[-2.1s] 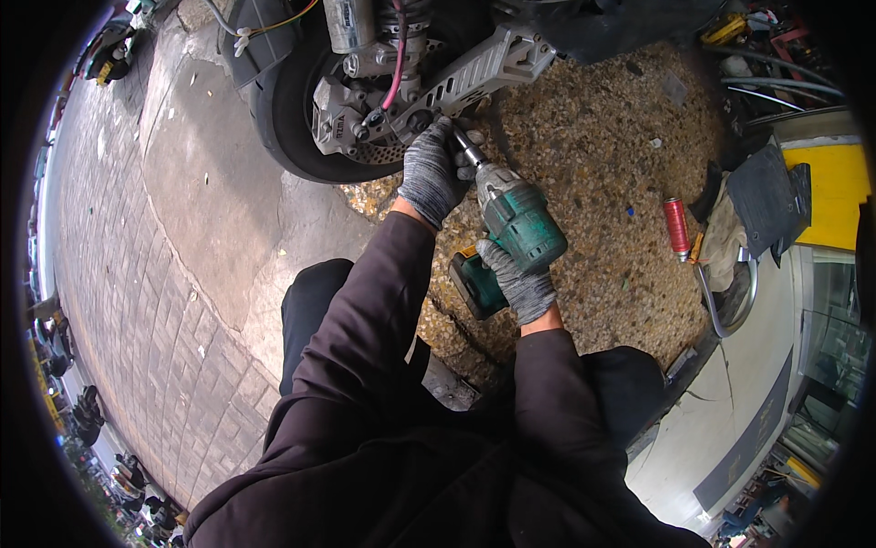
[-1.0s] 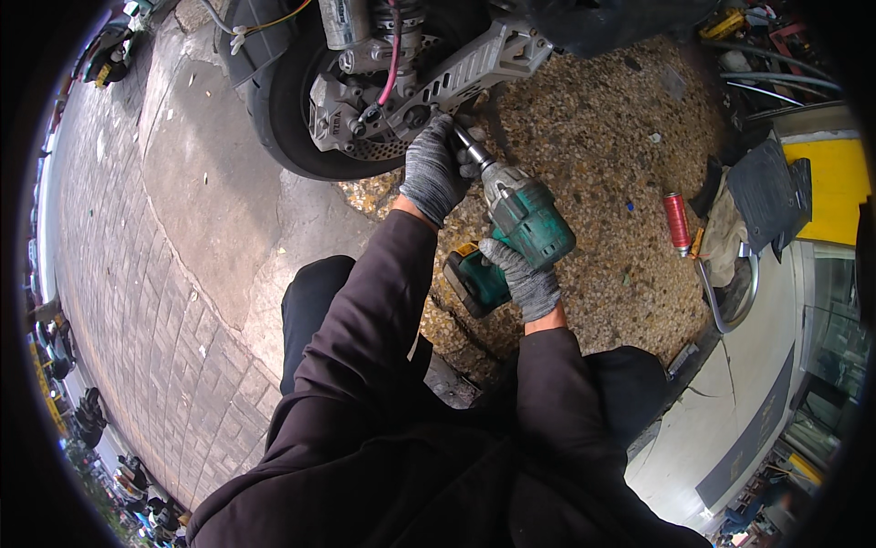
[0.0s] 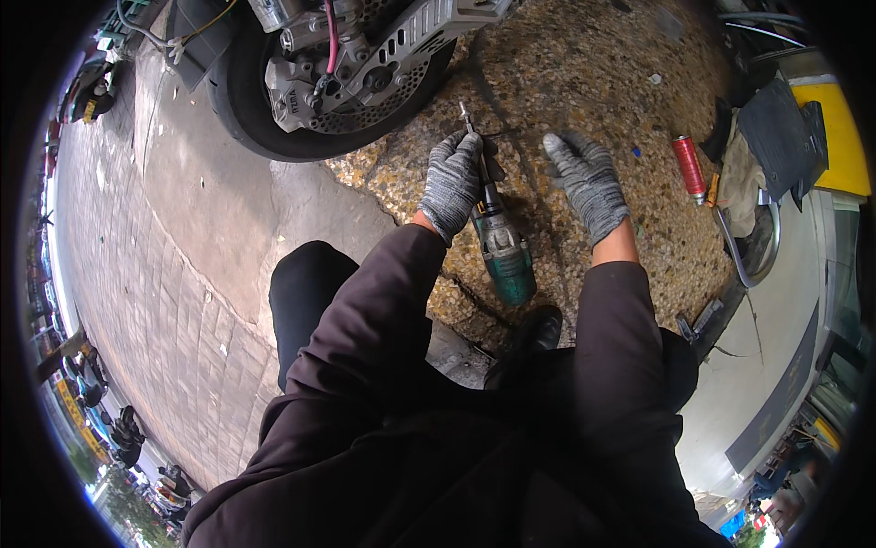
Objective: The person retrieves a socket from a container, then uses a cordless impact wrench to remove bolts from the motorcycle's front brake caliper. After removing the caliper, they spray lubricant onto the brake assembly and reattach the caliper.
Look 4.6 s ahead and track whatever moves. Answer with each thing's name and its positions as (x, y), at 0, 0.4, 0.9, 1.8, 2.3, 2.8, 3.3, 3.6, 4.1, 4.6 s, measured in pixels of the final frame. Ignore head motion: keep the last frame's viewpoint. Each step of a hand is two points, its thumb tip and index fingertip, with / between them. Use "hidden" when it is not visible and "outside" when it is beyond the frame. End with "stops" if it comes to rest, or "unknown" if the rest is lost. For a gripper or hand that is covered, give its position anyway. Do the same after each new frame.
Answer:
green cordless impact wrench: (502, 252) (521, 283) (516, 302) (486, 253) (507, 249) (506, 246) (508, 245) (508, 245) (510, 242) (525, 232)
short silver-tipped socket bit: (467, 118) (529, 168) (554, 196) (445, 132) (456, 134) (438, 141) (428, 152) (426, 151) (429, 151) (438, 186)
left hand: (476, 135)/(494, 147) (532, 175)/(541, 181) (551, 204)/(551, 217) (445, 139)/(460, 150) (461, 140)/(477, 149) (443, 148)/(460, 152) (436, 156)/(450, 161) (437, 158)/(451, 161) (437, 158)/(451, 161) (439, 178)/(448, 180)
right hand: (547, 142)/(540, 145) (497, 143)/(518, 146) (596, 129)/(599, 132) (663, 295)/(660, 298) (536, 263)/(542, 222) (519, 213)/(491, 220) (521, 208)/(489, 220) (522, 208)/(491, 220) (516, 209)/(487, 215) (512, 259)/(505, 222)

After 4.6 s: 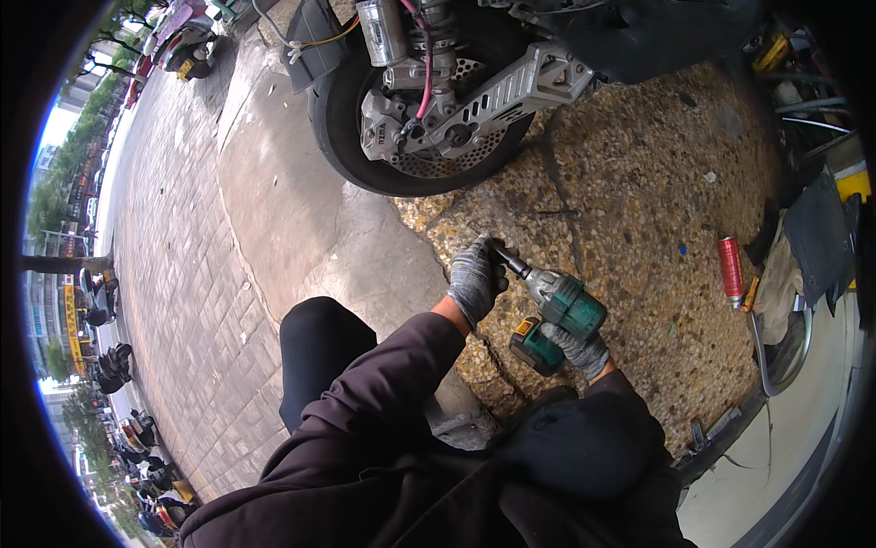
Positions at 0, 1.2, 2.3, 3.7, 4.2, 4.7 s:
green cordless impact wrench: (561, 307) (567, 317) (535, 212) (552, 319) (566, 317) (573, 319)
short silver-tipped socket bit: (491, 247) (498, 258) (444, 126) (514, 215) (520, 205) (518, 196)
left hand: (493, 240)/(501, 243) (507, 259)/(512, 265) (437, 122)/(449, 130) (519, 212)/(532, 227) (529, 211)/(530, 214) (526, 199)/(528, 203)
right hand: (542, 330)/(545, 294) (550, 334)/(549, 317) (496, 233)/(514, 201) (516, 326)/(522, 313) (532, 321)/(534, 309) (538, 323)/(538, 308)

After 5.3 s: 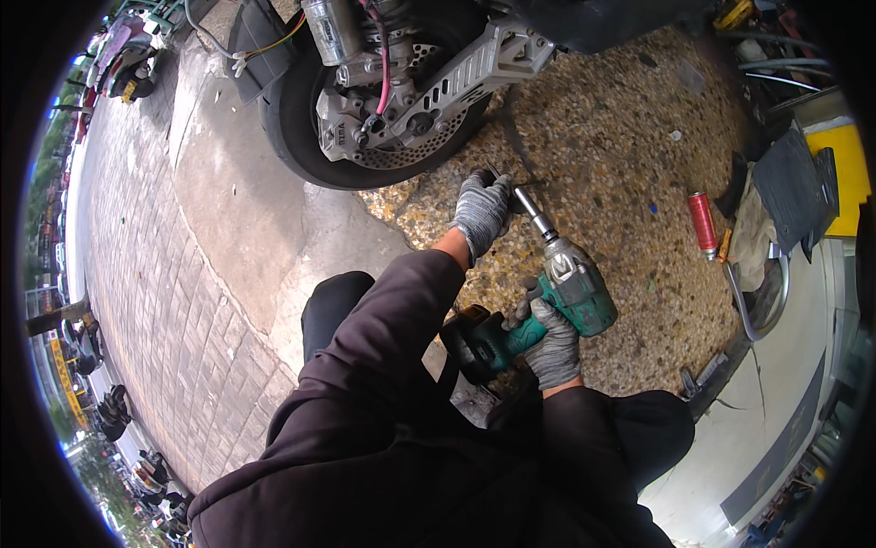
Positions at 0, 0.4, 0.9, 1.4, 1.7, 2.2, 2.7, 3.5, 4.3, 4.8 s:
green cordless impact wrench: (569, 293) (595, 301) (586, 309) (564, 290) (533, 301) (516, 298) (519, 307) (500, 319) (502, 317) (490, 312)
short silver-tipped socket bit: (493, 175) (525, 228) hidden hidden hidden hidden hidden hidden hidden hidden
long copper-tipped hex bit: (531, 184) (531, 184) (531, 190) (370, 164) (312, 185) (302, 222) (261, 228) (314, 231) (320, 201) (308, 197)
left hand: (505, 181)/(506, 190) (527, 231)/(518, 221) (510, 201)/(509, 189) (391, 124)/(403, 127) (337, 121)/(356, 125) (372, 154)/(392, 162) (326, 160)/(322, 145) (353, 164)/(353, 157) (394, 169)/(401, 164) (388, 167)/(392, 166)
right hand: (536, 303)/(528, 282) (559, 309)/(553, 287) (554, 319)/(548, 299) (534, 310)/(521, 280) (492, 329)/(477, 297) (479, 326)/(465, 295) (482, 339)/(472, 306) (468, 333)/(474, 303) (466, 336)/(481, 303) (454, 333)/(468, 299)

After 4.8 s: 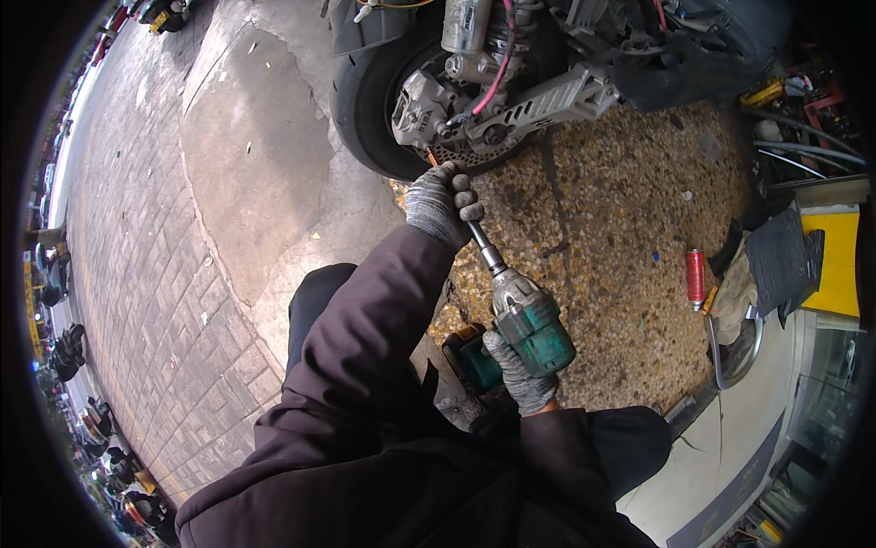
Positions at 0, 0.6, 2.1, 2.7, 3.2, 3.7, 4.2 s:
green cordless impact wrench: (524, 323) (515, 330) (521, 345) (545, 345) (577, 307) (563, 308) (549, 312)
long copper-tipped hex bit: (443, 175) (440, 171) (450, 194) (448, 187) (477, 127) (474, 127) (470, 125)
left hand: (452, 166)/(457, 166) (454, 162)/(453, 167) (431, 152)/(441, 157) (422, 134)/(441, 133) (452, 142)/(468, 133) (478, 136)/(492, 137) (483, 137)/(503, 146)
right hand: (487, 339)/(504, 308) (471, 342)/(501, 301) (480, 355)/(495, 322) (502, 356)/(518, 320) (525, 325)/(524, 299) (514, 314)/(533, 280) (507, 311)/(529, 279)

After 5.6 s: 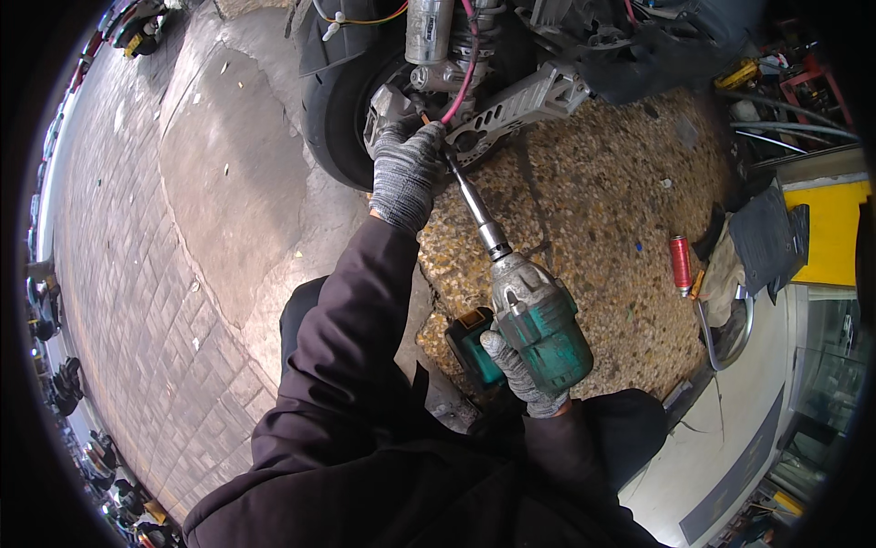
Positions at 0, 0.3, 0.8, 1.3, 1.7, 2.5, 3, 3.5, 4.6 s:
green cordless impact wrench: (534, 325) (532, 322) (518, 324) (529, 317) (532, 328) (532, 338) (459, 379) stops
long copper-tipped hex bit: (439, 141) (440, 140) (439, 144) (442, 143) (443, 146) (489, 244) (487, 248) (485, 251) hidden
left hand: (438, 126)/(440, 124) (433, 123)/(437, 122) (433, 123)/(431, 117) (443, 136)/(449, 142) (451, 149)/(464, 160) (501, 253)/(496, 256) (524, 290)/(521, 275) (497, 263)/(491, 261) (398, 142)/(358, 118)
right hand: (486, 343)/(500, 310) (490, 335)/(496, 302) (481, 333)/(489, 297) (493, 329)/(501, 291) (495, 339)/(506, 304) (511, 342)/(511, 342) (501, 239)/(507, 239) (510, 245)/(508, 246) (472, 185)/(467, 180)

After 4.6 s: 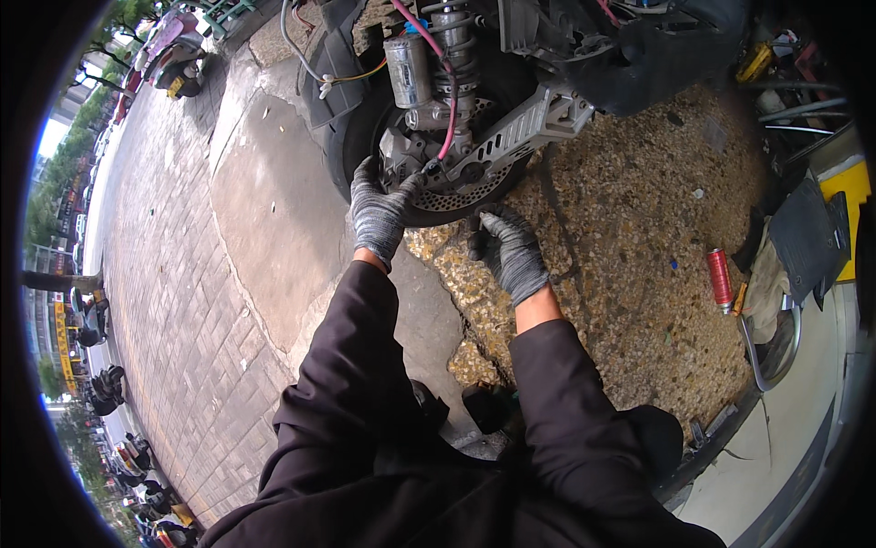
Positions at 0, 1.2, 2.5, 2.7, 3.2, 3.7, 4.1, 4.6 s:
left hand: (412, 179)/(377, 160) (419, 165)/(404, 148) (422, 162)/(402, 144) (420, 164)/(400, 148) (418, 164)/(400, 147) (415, 162)/(399, 143) (411, 161)/(392, 143) (400, 159)/(383, 140)
right hand: (484, 214)/(479, 209) (422, 178)/(423, 184) (419, 180)/(418, 184) (418, 181)/(417, 185) (416, 180)/(415, 186) (415, 179)/(412, 184) (412, 179)/(409, 184) (405, 179)/(402, 180)

